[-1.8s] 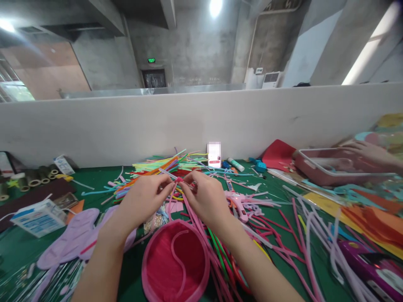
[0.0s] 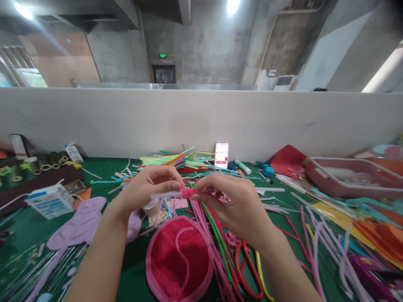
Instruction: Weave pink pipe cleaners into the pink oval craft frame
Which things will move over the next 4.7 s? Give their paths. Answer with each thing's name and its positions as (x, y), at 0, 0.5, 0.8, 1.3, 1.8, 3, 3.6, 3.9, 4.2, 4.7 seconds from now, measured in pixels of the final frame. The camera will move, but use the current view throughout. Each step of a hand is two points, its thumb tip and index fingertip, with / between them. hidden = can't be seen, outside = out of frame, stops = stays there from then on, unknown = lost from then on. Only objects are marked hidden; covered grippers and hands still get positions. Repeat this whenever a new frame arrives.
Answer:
hot pink pipe cleaner: (186, 192) (198, 172) (198, 172) (138, 166) (200, 202) (198, 173) (198, 173) (199, 177) stops
long translucent glue stick: (174, 195) (185, 168) (187, 167) (196, 177) (186, 202) (189, 170) (186, 169) (186, 174) stops
left hand: (185, 184)/(182, 190) (197, 175)/(199, 181) (194, 178)/(194, 183) (178, 180)/(187, 183) (192, 195)/(199, 200) (202, 180)/(208, 187) (202, 176)/(197, 172) (200, 179)/(197, 178) (204, 181)/(201, 178) (208, 183)/(203, 181)
right hand: (195, 191)/(194, 196) (204, 174)/(203, 178) (206, 175)/(204, 179) (205, 186)/(202, 189) (206, 203)/(208, 207) (214, 172)/(212, 175) (207, 175)/(206, 177) (206, 178)/(204, 180) (199, 186)/(201, 182) (208, 183)/(205, 186)

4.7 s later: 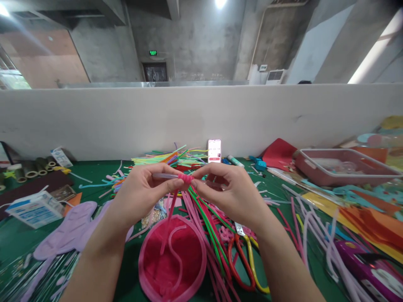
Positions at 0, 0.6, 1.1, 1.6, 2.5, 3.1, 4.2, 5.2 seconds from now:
hot pink pipe cleaner: (185, 179) (183, 176) (183, 174) (185, 171) (169, 204) (170, 197) (172, 199) (174, 189)
long translucent glue stick: (171, 176) (169, 173) (170, 171) (173, 168) (178, 188) (180, 180) hidden (211, 253)
left hand: (191, 183)/(188, 181) (189, 182)/(181, 176) (188, 179)/(185, 175) (191, 179)/(192, 175) (182, 189)/(181, 188) (183, 181)/(180, 189) (185, 185)/(182, 187) (162, 155)/(161, 160)
right hand: (193, 182)/(191, 185) (188, 181)/(186, 180) (188, 181)/(186, 175) (191, 175)/(191, 177) (185, 189)/(183, 191) (186, 186)/(181, 184) (187, 187)/(184, 189) (170, 194)/(155, 172)

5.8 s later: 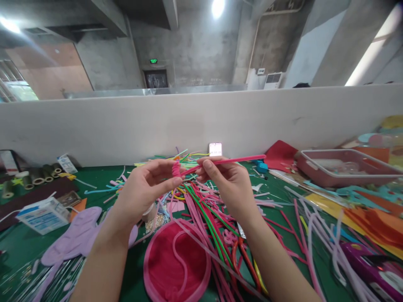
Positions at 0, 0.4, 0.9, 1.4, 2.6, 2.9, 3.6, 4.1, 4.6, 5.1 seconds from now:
hot pink pipe cleaner: (196, 169) (197, 169) (207, 166) (224, 183) (224, 225) (241, 222) (199, 221) (192, 235) (211, 214) (204, 210)
left hand: (185, 179)/(181, 166) (179, 173)/(174, 171) (186, 177)/(186, 180) (195, 188)/(193, 195) (199, 252)/(218, 244) (203, 224)/(203, 230) (199, 218)/(198, 226) (191, 218)/(190, 227) (189, 217)/(188, 210) (185, 214)/(184, 211)
right hand: (203, 161)/(198, 162) (205, 160)/(196, 167) (215, 154)/(208, 161) (198, 189)/(187, 185) (217, 240)/(223, 255) (234, 238)/(217, 231) (211, 225)/(203, 224) (216, 242)/(193, 248) (232, 204)/(218, 201) (222, 197)/(217, 197)

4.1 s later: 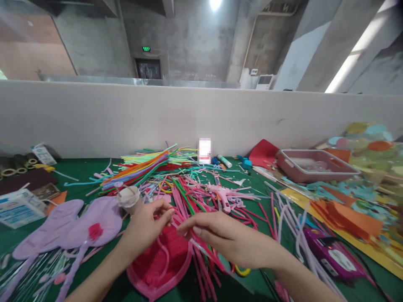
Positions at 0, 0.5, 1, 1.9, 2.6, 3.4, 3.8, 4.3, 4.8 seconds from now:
hot pink pipe cleaner: (174, 224) (193, 204) (187, 201) (186, 232) (187, 229) (184, 214) (175, 207) (174, 215) (162, 221)
left hand: (175, 209)/(174, 218) (172, 207)/(172, 202) (169, 204)/(169, 202) (174, 214)/(173, 212) (177, 219)/(177, 219) (177, 215)/(172, 219) (171, 208)/(167, 209) (174, 210)/(171, 210) (168, 208)/(165, 205)
right hand: (195, 229)/(173, 235) (211, 194)/(199, 192) (205, 189)/(200, 190) (190, 214)/(182, 204) (184, 213)/(185, 216) (189, 209)/(183, 206) (183, 215)/(180, 201) (157, 246)/(159, 257) (151, 271)/(152, 284)

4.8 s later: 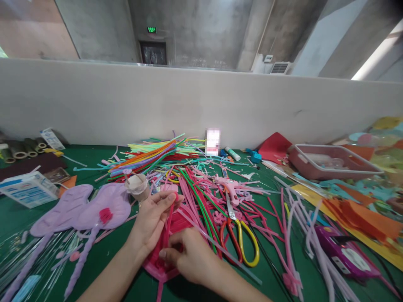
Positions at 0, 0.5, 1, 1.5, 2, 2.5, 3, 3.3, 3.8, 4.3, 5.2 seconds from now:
hot pink pipe cleaner: (171, 210) (176, 200) (182, 202) (195, 202) (195, 204) (198, 204) (200, 204) (198, 226) (198, 225) (195, 221) (190, 214)
left hand: (178, 197)/(175, 194) (179, 193)/(176, 191) (174, 189)/(169, 189) (191, 204)/(188, 197) (192, 207)/(194, 205) (188, 206)/(189, 205) (189, 208)/(189, 209) (189, 227)/(189, 230) (194, 237)/(193, 240) (195, 229)/(194, 242) (184, 217)/(193, 217)
right hand: (160, 255)/(161, 268) (174, 217)/(172, 210) (176, 216)/(181, 223) (201, 193)/(200, 204) (196, 201)/(197, 211) (198, 201)/(202, 212) (202, 200)/(203, 210) (191, 236)/(186, 213) (189, 238)/(190, 229) (193, 225)/(199, 230) (189, 214)/(196, 218)

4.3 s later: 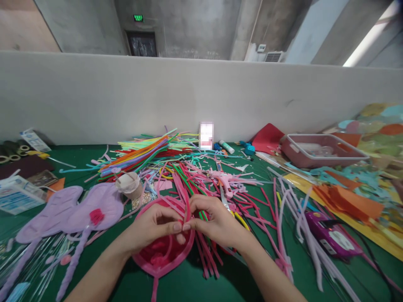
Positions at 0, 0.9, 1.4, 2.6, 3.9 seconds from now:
hot pink pipe cleaner: (186, 217) (182, 210) (186, 210) (182, 207) (179, 206)
left hand: (186, 225)/(186, 238) (176, 213)/(185, 213) (176, 224)/(189, 215) (176, 213)/(185, 209) (181, 204)/(179, 209)
right hand: (185, 221)/(190, 226) (181, 210)/(188, 214) (183, 216)/(189, 218) (180, 205)/(184, 213) (176, 204)/(182, 216)

